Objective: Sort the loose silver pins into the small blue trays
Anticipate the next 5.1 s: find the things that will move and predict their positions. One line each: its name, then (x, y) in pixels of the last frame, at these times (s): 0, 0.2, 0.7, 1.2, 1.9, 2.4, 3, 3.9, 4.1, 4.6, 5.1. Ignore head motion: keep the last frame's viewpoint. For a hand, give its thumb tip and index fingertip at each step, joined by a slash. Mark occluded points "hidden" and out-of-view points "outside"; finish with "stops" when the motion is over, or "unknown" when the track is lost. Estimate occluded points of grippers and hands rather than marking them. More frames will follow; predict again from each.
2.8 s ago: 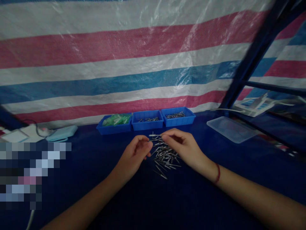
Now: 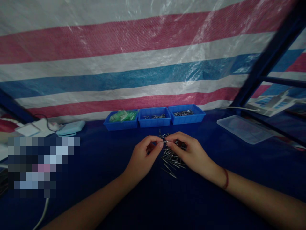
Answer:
silver pin: (166, 142) (166, 141) (178, 118) hidden hidden hidden hidden hidden hidden hidden hidden
silver pin: hidden hidden hidden hidden hidden (166, 147) (165, 145) (169, 128) (190, 104) hidden hidden
left hand: (162, 145)/(163, 143) (162, 145)/(163, 144) (161, 143)/(159, 135) (170, 162)/(170, 152) (168, 157)/(165, 157) (165, 149)/(165, 149) (164, 148)/(166, 147) (160, 145)/(159, 138) (164, 151)/(164, 142) (167, 171)/(169, 168) (169, 168)/(169, 165)
right hand: (168, 143)/(165, 143) (170, 142)/(166, 139) (183, 123)/(181, 123) (186, 122)/(184, 117) (176, 144)/(172, 145) (169, 151)/(167, 154) (167, 153)/(165, 156) (180, 130)/(174, 128) (194, 107)/(192, 104) (186, 126)/(180, 121) (177, 143)/(175, 144)

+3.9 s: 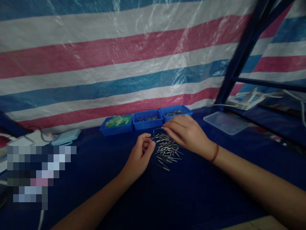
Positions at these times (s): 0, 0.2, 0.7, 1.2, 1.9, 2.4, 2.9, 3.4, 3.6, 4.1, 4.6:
silver pin: (159, 128) (177, 106) hidden hidden hidden hidden hidden hidden hidden hidden hidden
silver pin: hidden hidden hidden hidden hidden (157, 140) (158, 142) (158, 142) (154, 142) (170, 117) hidden
left hand: (153, 143)/(152, 138) (157, 148)/(156, 140) (161, 165)/(162, 163) (162, 162)/(163, 160) (165, 161)/(161, 162) (157, 143)/(158, 148) (159, 143)/(162, 148) (160, 145)/(160, 146) (157, 144)/(155, 144) (157, 145)/(153, 140) (159, 160)/(160, 158)
right hand: (168, 129)/(164, 127) (180, 108)/(178, 106) (174, 125)/(169, 121) (167, 140)/(166, 141) (165, 147)/(166, 151) (163, 141)/(158, 139) (160, 143)/(156, 145) (162, 142)/(160, 145) (162, 143)/(158, 145) (173, 119)/(171, 123) (179, 118)/(178, 117)

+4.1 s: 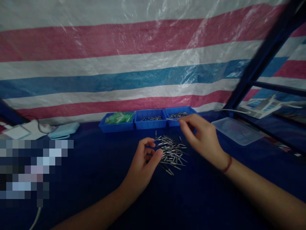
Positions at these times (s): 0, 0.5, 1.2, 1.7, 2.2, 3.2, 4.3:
left hand: (160, 150)/(155, 143) (161, 167)/(161, 164) (163, 166)/(162, 166) (158, 153)/(159, 155) (162, 155)/(164, 154) (161, 153)/(160, 154) (153, 149)/(155, 146)
right hand: (182, 123)/(178, 126) (187, 122)/(185, 120) (176, 135)/(173, 135) (169, 150)/(166, 152) (166, 147)/(162, 150) (164, 151)/(161, 151) (184, 120)/(186, 117)

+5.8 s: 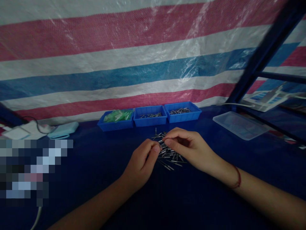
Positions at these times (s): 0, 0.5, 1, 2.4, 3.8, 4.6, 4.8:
silver pin: (161, 142) (157, 146) (153, 149) (163, 146) (163, 143) hidden hidden
left hand: (158, 147)/(161, 153) (157, 148)/(159, 149) (157, 148)/(155, 150) (158, 149)/(160, 149) (157, 147)/(160, 145) (162, 162)/(163, 155) (163, 165)/(163, 160)
right hand: (166, 142)/(163, 144) (165, 145)/(162, 145) (161, 150)/(158, 153) (163, 150)/(161, 154) (166, 146)/(164, 143) (185, 119)/(181, 115) (177, 130)/(172, 126)

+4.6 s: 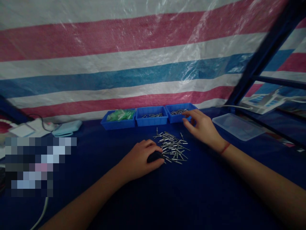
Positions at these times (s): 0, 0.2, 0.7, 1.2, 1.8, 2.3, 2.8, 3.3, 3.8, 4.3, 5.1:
silver pin: hidden hidden (162, 144) (161, 140) (162, 143) (159, 142) (176, 110) hidden hidden hidden hidden
left hand: (163, 159)/(164, 153) (163, 162)/(164, 157) (159, 146)/(160, 148) (159, 142)/(161, 145) (164, 146)/(164, 148) (162, 146)/(160, 145) (161, 143)/(162, 145) (162, 157)/(164, 152) (161, 154)/(161, 156) (159, 158)/(159, 159) (162, 146)/(162, 145)
right hand: (185, 119)/(182, 115) (178, 129)/(172, 125) (168, 145)/(163, 146) (165, 143)/(163, 144) (167, 144)/(163, 143) (166, 144)/(164, 143) (180, 116)/(178, 118) (185, 119)/(184, 117) (174, 134)/(170, 133) (167, 155)/(165, 157) (162, 149)/(162, 157)

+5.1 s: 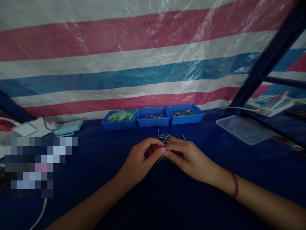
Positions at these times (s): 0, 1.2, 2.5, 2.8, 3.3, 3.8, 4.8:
left hand: (164, 149)/(164, 148) (161, 147)/(162, 150) (160, 149)/(161, 144) (160, 147)/(161, 146) (159, 146)/(161, 145) (158, 145)/(159, 146) (164, 157)/(165, 155)
right hand: (164, 153)/(164, 160) (172, 148)/(172, 151) (166, 150)/(162, 155) (164, 151)/(163, 158) (164, 151)/(162, 157) (168, 147)/(166, 147) (180, 128)/(179, 131)

